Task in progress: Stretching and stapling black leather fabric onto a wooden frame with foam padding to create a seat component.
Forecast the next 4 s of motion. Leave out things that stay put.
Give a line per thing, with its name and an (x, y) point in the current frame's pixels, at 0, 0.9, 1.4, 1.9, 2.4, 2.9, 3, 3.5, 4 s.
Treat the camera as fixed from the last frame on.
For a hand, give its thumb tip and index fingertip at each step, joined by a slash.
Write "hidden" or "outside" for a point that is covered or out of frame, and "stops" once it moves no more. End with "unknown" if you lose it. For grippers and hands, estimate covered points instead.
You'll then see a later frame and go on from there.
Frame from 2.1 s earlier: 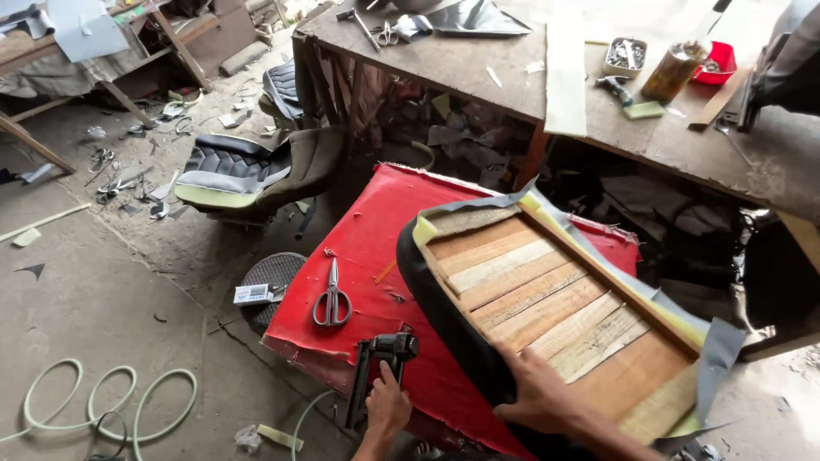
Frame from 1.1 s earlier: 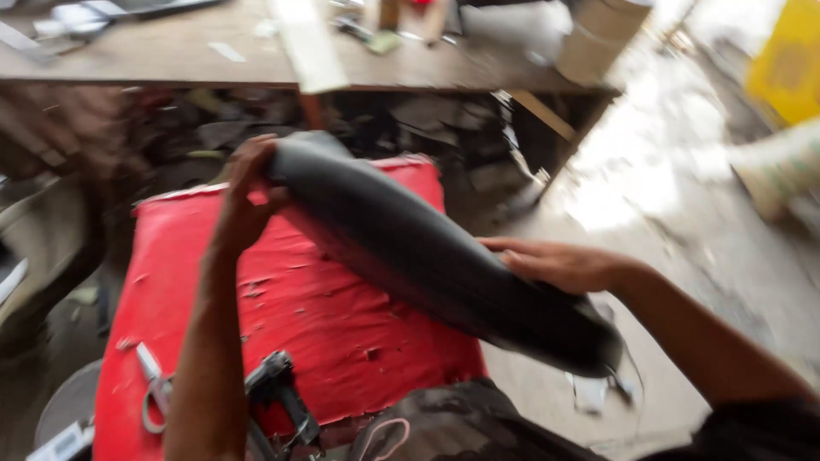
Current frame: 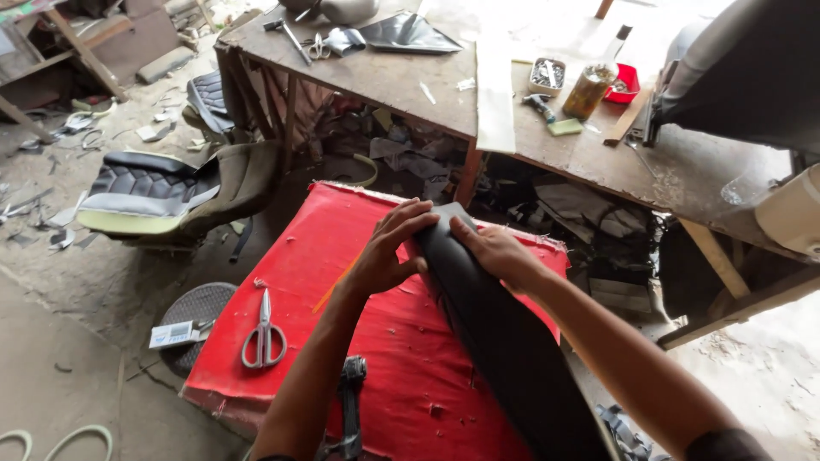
wooden seat frame with foam and black leather cover: (506, 339) (523, 335) (555, 353) (567, 370) (564, 370) (527, 371) (500, 382) (509, 357) (552, 359)
black pneumatic staple gun: (348, 403) (348, 403) (348, 403) (348, 403) (348, 403) (348, 403) (348, 403) (348, 403) (349, 439)
left hand: (431, 271)/(437, 215) (438, 234)/(425, 196) (547, 399)/(504, 352) (582, 446)/(534, 394) (562, 422)/(520, 372) (488, 401)/(497, 372) (474, 400)/(500, 381) (373, 419)/(339, 394) outside/(345, 459)
right hand: (451, 217)/(461, 257) (456, 208)/(461, 241) (469, 199)/(492, 225) (481, 193)/(495, 226) (478, 200)/(496, 234) (448, 218)/(470, 255) (412, 242)/(422, 271) (383, 367)/(406, 371) (397, 389)/(418, 390)

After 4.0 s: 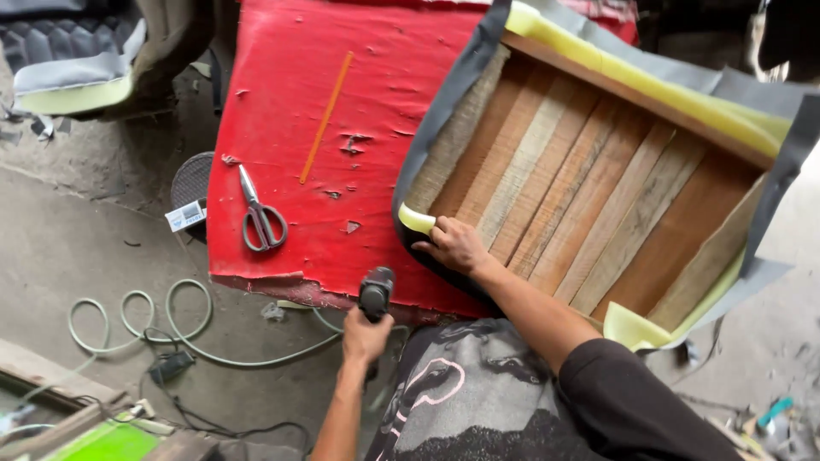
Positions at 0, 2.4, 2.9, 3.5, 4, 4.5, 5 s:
wooden seat frame with foam and black leather cover: (596, 186) hidden hidden (442, 205) (625, 282) (768, 306) (786, 258)
black pneumatic staple gun: (375, 301) (346, 258) stops
left hand: (384, 317)/(379, 309) (459, 384)/(447, 381) (464, 401)/(457, 396) (461, 388)/(457, 385) (519, 357)/(479, 326) (729, 291)/outside (697, 136)/(752, 25)

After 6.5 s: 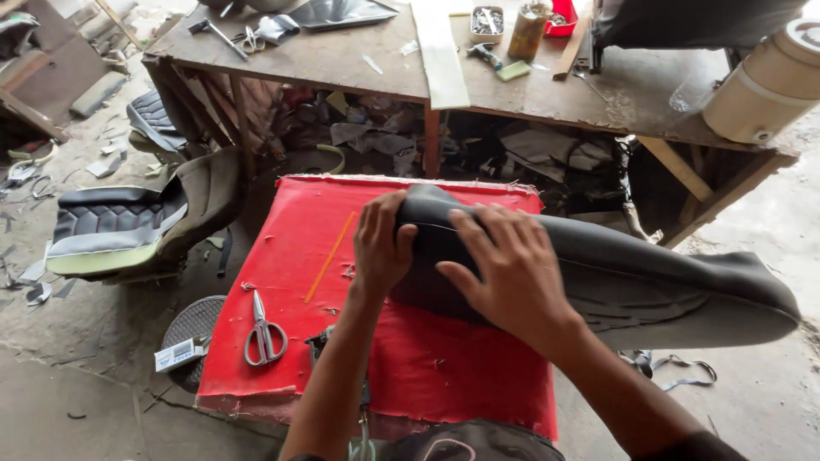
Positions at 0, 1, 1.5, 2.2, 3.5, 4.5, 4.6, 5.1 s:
wooden seat frame with foam and black leather cover: (583, 275) (532, 272) (571, 337) (507, 256) (477, 261) (491, 264) (493, 263) (494, 279)
black pneumatic staple gun: (340, 365) (340, 365) (340, 365) (340, 365) (340, 365) (336, 352) (334, 355) (403, 412)
left hand: (413, 230)/(404, 195) (431, 275)/(428, 246) (369, 357)/(374, 349) (415, 329)/(390, 325) (468, 360)/(471, 353) (368, 366)/(340, 340) (362, 371)/(336, 343) (412, 441)/(413, 451)
right hand: (447, 263)/(458, 214) (569, 252)/(569, 229) (721, 308)/(638, 292) (633, 250)/(619, 252) (458, 370)/(472, 373) (433, 365)/(452, 370) (433, 366)/(450, 369) (432, 369)/(442, 370)

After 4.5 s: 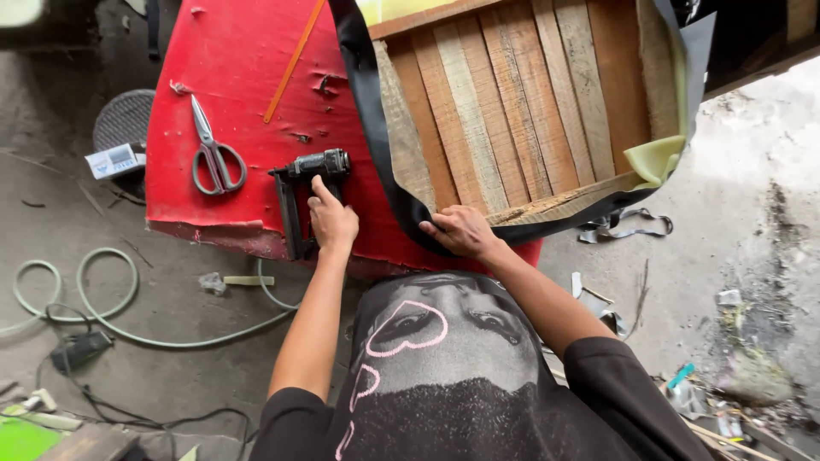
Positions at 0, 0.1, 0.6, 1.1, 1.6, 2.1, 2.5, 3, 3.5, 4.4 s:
wooden seat frame with foam and black leather cover: (519, 109) (521, 108) (512, 125) (514, 130) (526, 129) (523, 128) (518, 132) (518, 131) (533, 120) (498, 127)
black pneumatic staple gun: (310, 195) (309, 198) (389, 270) (416, 267) (411, 290) (428, 299) (432, 279) (451, 283) (439, 302) (290, 195)
left hand: (349, 211)/(314, 180) (341, 215)/(310, 183) (394, 297)/(395, 308) (417, 294)/(418, 303) (414, 321)/(412, 325) (433, 329)/(428, 327) (438, 309)/(434, 311) (454, 308)/(449, 306) (443, 332)/(436, 321) (326, 209)/(315, 179)
right hand: (424, 224)/(444, 230) (423, 225)/(441, 228) (420, 224)/(432, 225) (422, 224)/(434, 225) (425, 234)/(435, 221) (442, 243)/(451, 235) (438, 239)/(451, 231) (438, 239)/(453, 229) (444, 235)/(456, 226) (384, 206)/(406, 209)

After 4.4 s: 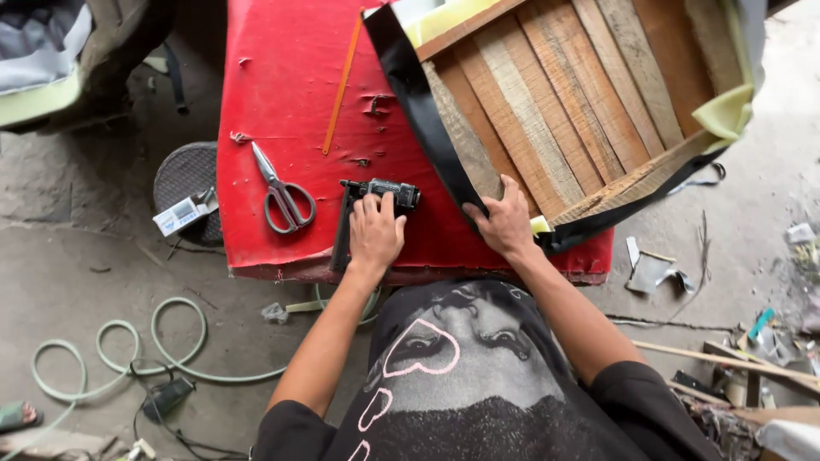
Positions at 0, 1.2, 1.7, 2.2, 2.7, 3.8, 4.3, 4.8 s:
wooden seat frame with foam and black leather cover: (570, 109) (540, 127) (551, 129) (559, 127) (553, 131) (534, 147) (540, 140) (558, 142)
black pneumatic staple gun: (372, 215) (367, 212) (378, 222) (394, 247) (487, 252) (509, 299) (534, 292) (470, 299)
left hand: (404, 223)/(390, 196) (489, 194)/(488, 178) (392, 243)/(376, 200) (407, 273)/(391, 262) (481, 293)/(488, 289) (500, 336)/(499, 333) (520, 324)/(520, 315) (467, 332)/(457, 321)
right hand: (462, 209)/(482, 208) (496, 210)/(516, 225) (487, 212)/(506, 223) (479, 213)/(495, 222) (480, 215)/(494, 224) (518, 262)/(522, 252) (523, 256)/(529, 250) (544, 266)/(555, 258)

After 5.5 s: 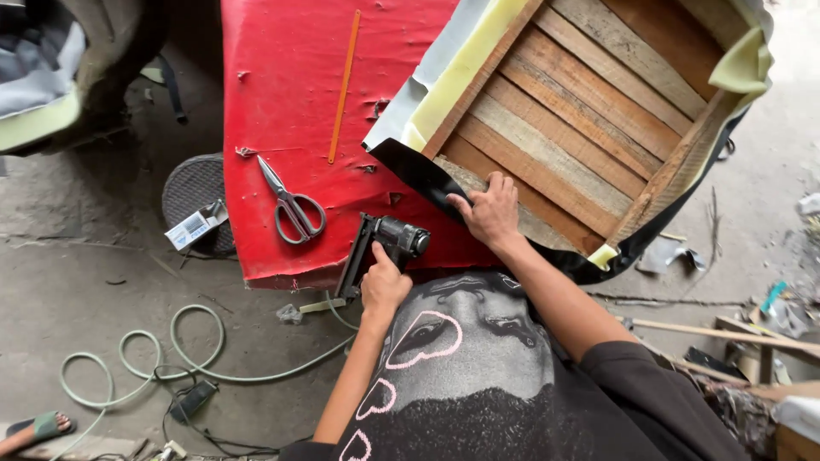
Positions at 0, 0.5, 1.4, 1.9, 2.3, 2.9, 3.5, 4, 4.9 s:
wooden seat frame with foam and black leather cover: (583, 122) (568, 123) (554, 142) (554, 142) (553, 137) (553, 144) (554, 138) (587, 118) (541, 122)
black pneumatic staple gun: (381, 250) (375, 246) (433, 224) (463, 235) (454, 249) (473, 251) (492, 271) (373, 265) (372, 257)
left hand: (396, 278)/(373, 246) (388, 272)/(369, 240) (436, 249)/(439, 260) (460, 264)/(462, 271) (458, 280)/(458, 284) (473, 282)/(472, 278) (498, 298)/(489, 283) (388, 285)/(361, 266) (400, 281)/(372, 250)
right hand: (449, 201)/(475, 205) (456, 191)/(480, 200) (453, 193)/(469, 202) (454, 194)/(470, 203) (484, 227)/(495, 222) (485, 219)/(498, 220) (492, 217)/(503, 215) (671, 234)/(665, 242) (652, 245)/(606, 252)

